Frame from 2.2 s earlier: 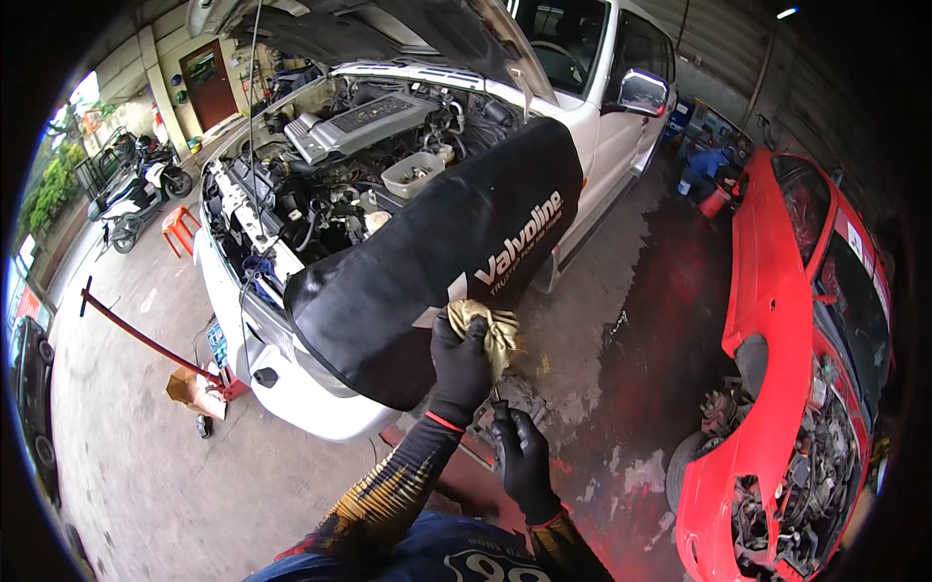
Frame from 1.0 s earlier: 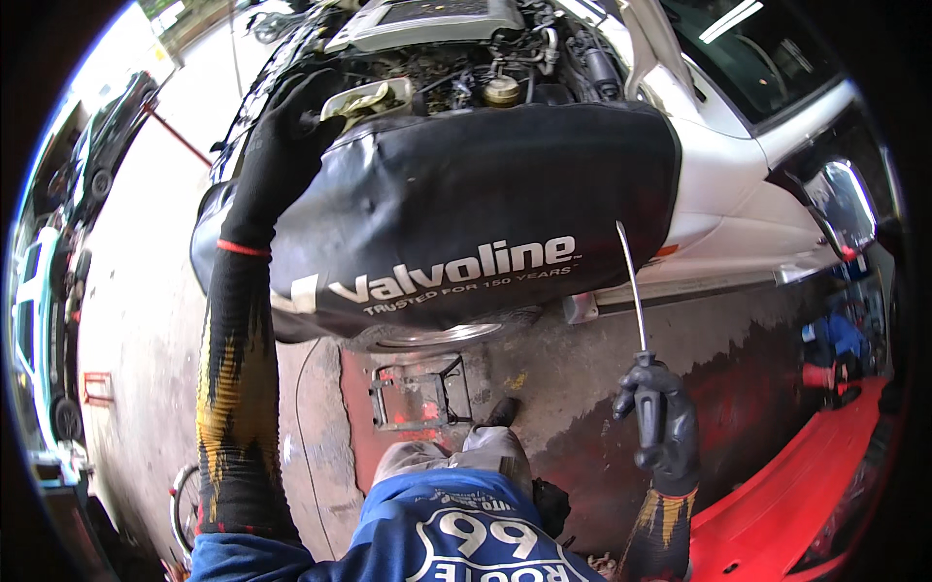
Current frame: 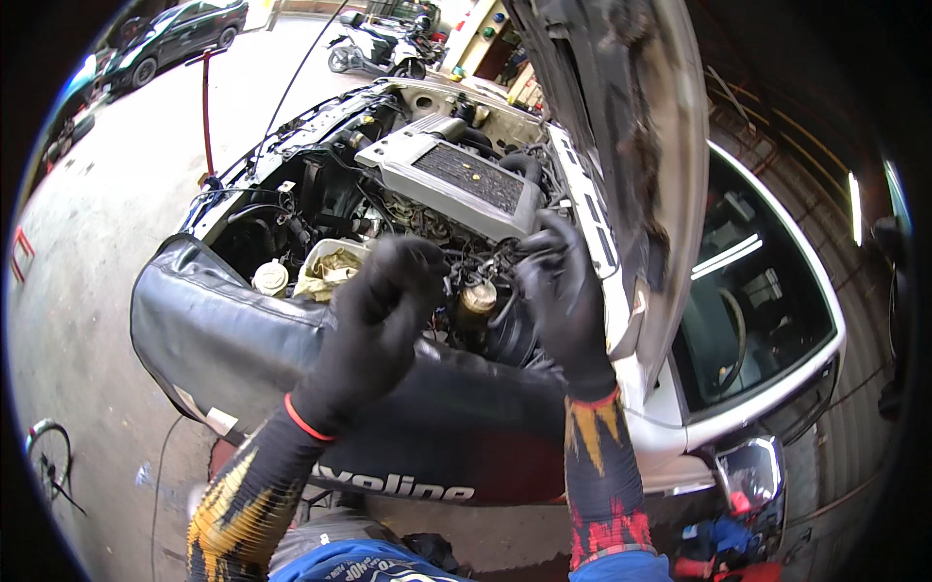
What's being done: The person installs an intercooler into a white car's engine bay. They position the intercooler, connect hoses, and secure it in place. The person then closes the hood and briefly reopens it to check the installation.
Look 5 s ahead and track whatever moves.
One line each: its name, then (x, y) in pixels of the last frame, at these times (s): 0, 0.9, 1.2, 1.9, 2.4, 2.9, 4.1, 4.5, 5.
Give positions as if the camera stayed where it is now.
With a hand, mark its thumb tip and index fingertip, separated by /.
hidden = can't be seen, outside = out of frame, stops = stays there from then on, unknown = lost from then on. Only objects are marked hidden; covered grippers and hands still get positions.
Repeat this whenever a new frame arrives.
long black-handled screwdriver: (510, 256) (557, 163) (554, 175) (587, 199) (585, 197) (586, 197) (596, 209) (590, 206) (584, 203)
left hand: (438, 283)/(437, 252) (566, 156)/(558, 160) (565, 174)/(558, 176) (578, 272)/(571, 248) (578, 267)/(572, 248) (580, 275)/(575, 256) (575, 272)/(572, 254) stops
right hand: (528, 267)/(543, 221) (556, 260)/(572, 243) (562, 206)/(569, 188) (596, 164)/(593, 168) (611, 157)/(591, 169) (609, 159)/(590, 172) (625, 169)/(601, 178) (621, 164)/(597, 174) (614, 159)/(590, 174)

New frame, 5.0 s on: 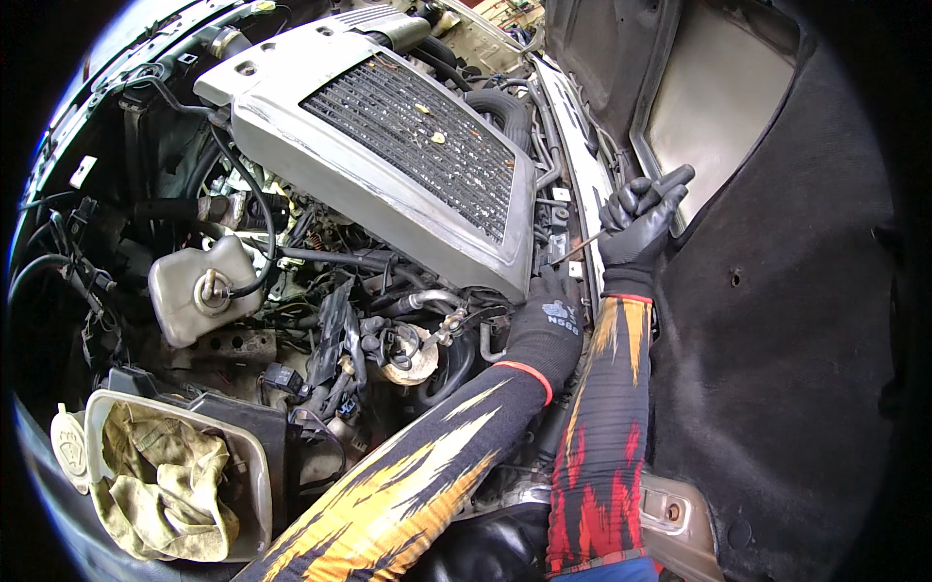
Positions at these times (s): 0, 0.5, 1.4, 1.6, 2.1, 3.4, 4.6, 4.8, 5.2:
long black-handled screwdriver: (612, 228) (621, 237) (627, 128) (486, 130) (504, 139) (541, 151) (636, 247) (602, 280) (543, 318)
left hand: (566, 313)/(561, 285) (558, 312)/(561, 279) (603, 166)/(596, 167) (506, 135)/(508, 149) (510, 162)/(501, 157) (552, 162)/(549, 158) (547, 175)/(528, 167) (477, 169)/(446, 174) (403, 180)/(419, 205)
right hand: (690, 189)/(636, 186) (689, 219)/(642, 198) (691, 121)/(637, 120) (554, 235)/(570, 247) (548, 260)/(563, 255) (597, 222)/(594, 219) (644, 178)/(623, 192) (602, 219)/(587, 234) (603, 274)/(579, 271)

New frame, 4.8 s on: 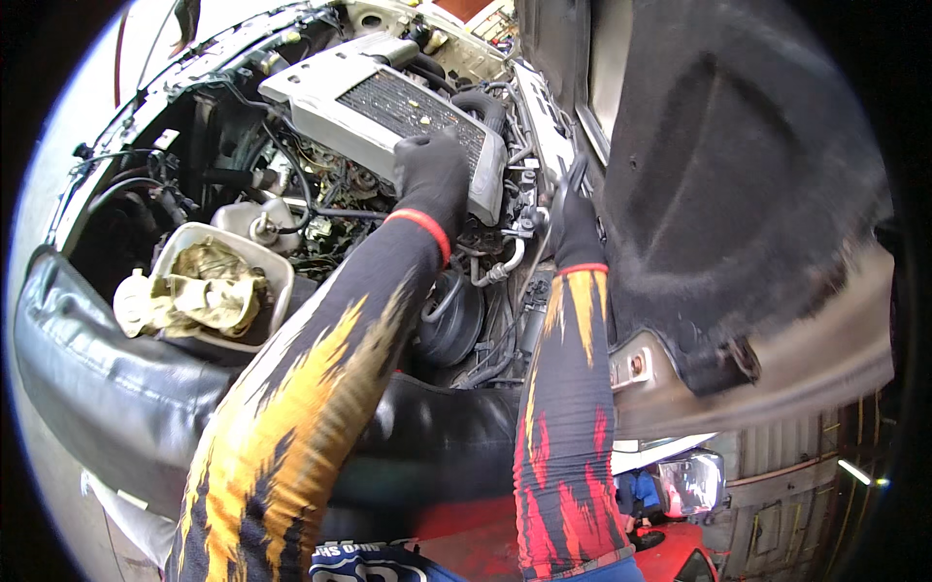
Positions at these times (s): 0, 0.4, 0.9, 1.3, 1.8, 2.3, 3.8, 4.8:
long black-handled screwdriver: (559, 211) (521, 253) (527, 252) (521, 255) (530, 249) (542, 241) (518, 227) (530, 223)
silver intercooler: (393, 124) (398, 123) (402, 118) (401, 113) (404, 101) (408, 100) stops
left hand: (448, 133)/(430, 142) (401, 144)/(415, 168) (410, 149)/(420, 157) (396, 142)/(422, 154) (391, 119)/(428, 144) (390, 118)/(422, 143) (404, 121)/(435, 132) (400, 117)/(437, 128)
right hand: (548, 163)/(543, 179) (565, 213)/(546, 214) (585, 218)/(560, 207) (541, 216)/(540, 211) (542, 215)/(546, 212) (537, 219)/(535, 211) (534, 200)/(532, 186) (528, 213)/(523, 206)

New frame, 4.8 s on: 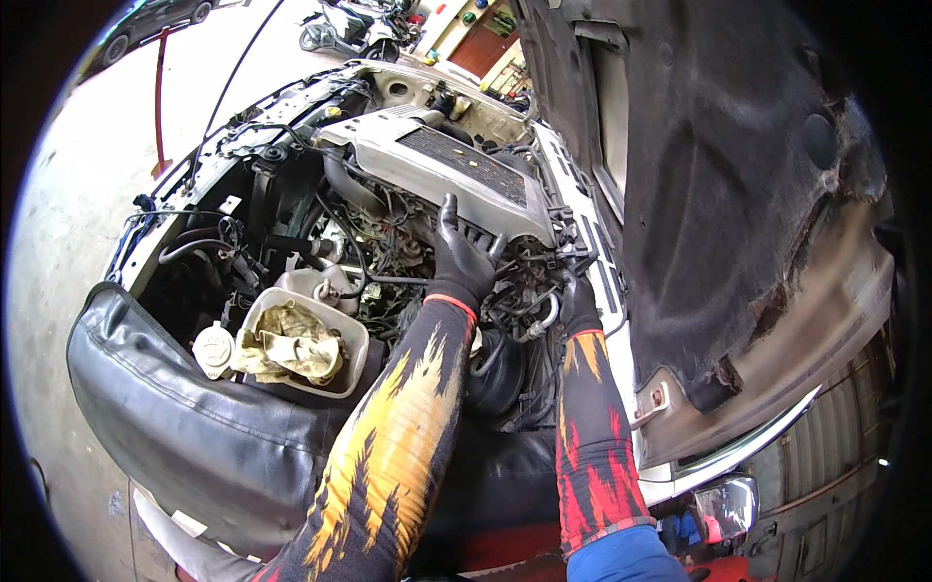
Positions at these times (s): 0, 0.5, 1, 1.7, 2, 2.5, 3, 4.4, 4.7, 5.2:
long black-handled screwdriver: (562, 281) (563, 287) (562, 300) (559, 331) (591, 289) (577, 249) (576, 228) (576, 269) (585, 242) (577, 216)
silver intercooler: (449, 172) (445, 170) (458, 176) (445, 196) (435, 194) (436, 192) (438, 199) stops
left hand: (444, 197)/(475, 202) (444, 191)/(472, 202) (434, 195)/(463, 208) (443, 216)/(453, 236) (458, 228)/(458, 239) (465, 238)/(465, 241) (506, 277)/(502, 269) (533, 353)/(523, 347) stops
right hand: (560, 272)/(555, 266) (568, 266)/(560, 260) (504, 354)/(517, 347) (550, 335)/(556, 326) (581, 291)/(586, 291) (575, 238)/(573, 243) (574, 221)/(577, 221) (574, 260)/(574, 257) (586, 231)/(584, 233) (578, 193)/(580, 195)

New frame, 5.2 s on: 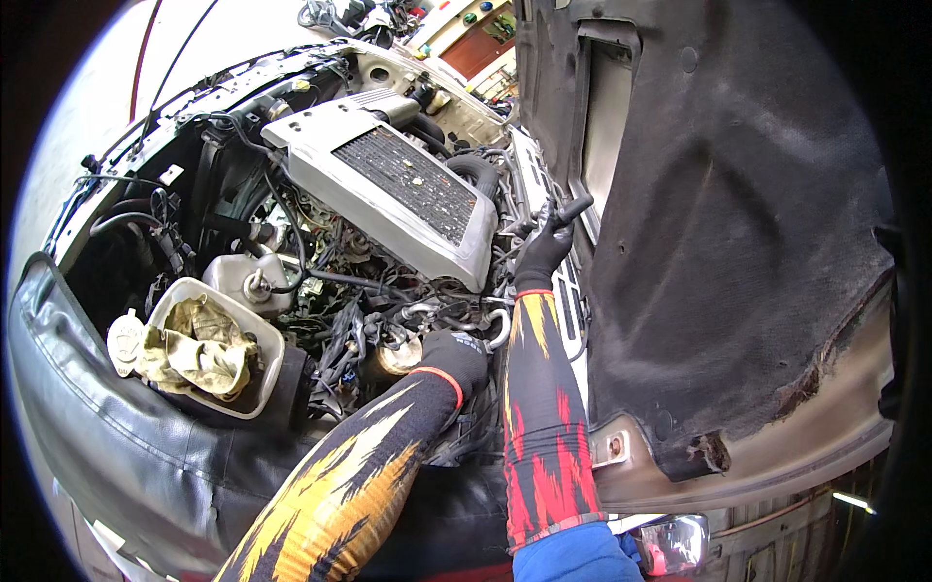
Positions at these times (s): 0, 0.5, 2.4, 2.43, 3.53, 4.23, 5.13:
long black-handled screwdriver: (545, 230) (541, 234) (547, 243) (546, 243) (546, 242) (532, 212) (506, 207)
left hand: (478, 369)/(466, 362) (473, 366)/(465, 358) (442, 262)/(413, 278) (442, 262)/(413, 279) (438, 258)/(416, 281) (448, 254)/(431, 260) (510, 209)/(491, 192)
right hand: (549, 205)/(551, 207) (556, 205)/(568, 201) (582, 213)/(571, 223) (582, 215)/(571, 226) (582, 205)/(569, 210) (559, 184)/(542, 194) (510, 276)/(521, 273)

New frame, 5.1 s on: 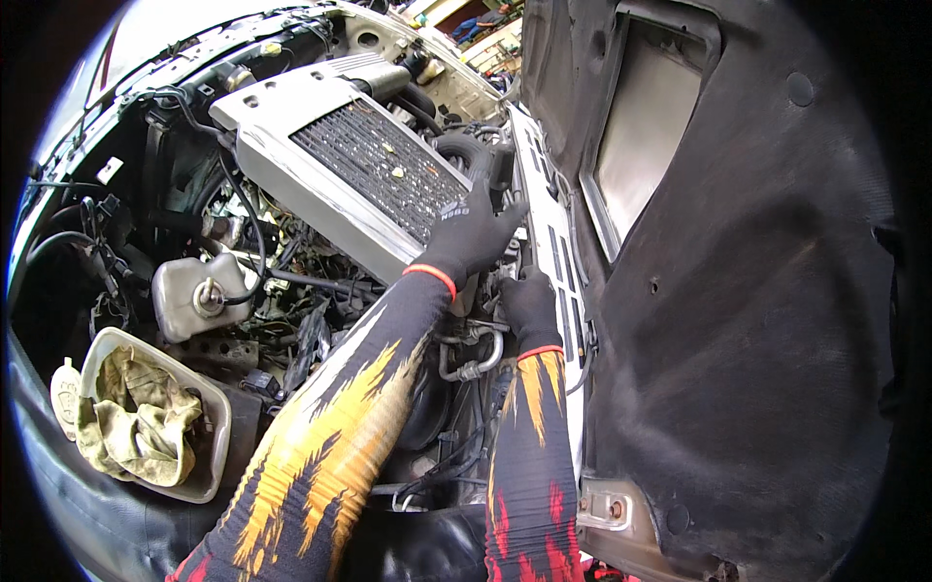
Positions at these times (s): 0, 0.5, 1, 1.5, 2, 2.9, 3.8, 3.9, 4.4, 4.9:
long black-handled screwdriver: (505, 204) (501, 199) (497, 190) (498, 188) (499, 187) (495, 186) (517, 151) (534, 128) (179, 162) (265, 505)
left hand: (511, 208)/(488, 184) (513, 207)/(488, 198) (508, 196)/(482, 200) (511, 197)/(483, 194) (513, 193)/(494, 192) (504, 191)/(491, 193) (548, 122)/(530, 126) (571, 99)/(546, 106) (187, 125)/(277, 113) (214, 574)/(191, 476)
right hand: (503, 281)/(515, 276) (509, 289)/(513, 277) (505, 280)/(523, 282) (490, 284)/(511, 288) (492, 287)/(508, 284) (496, 287)/(494, 275) (503, 272)/(488, 270) (504, 269)/(487, 269) (529, 282)/(529, 283) (331, 533)/(318, 484)

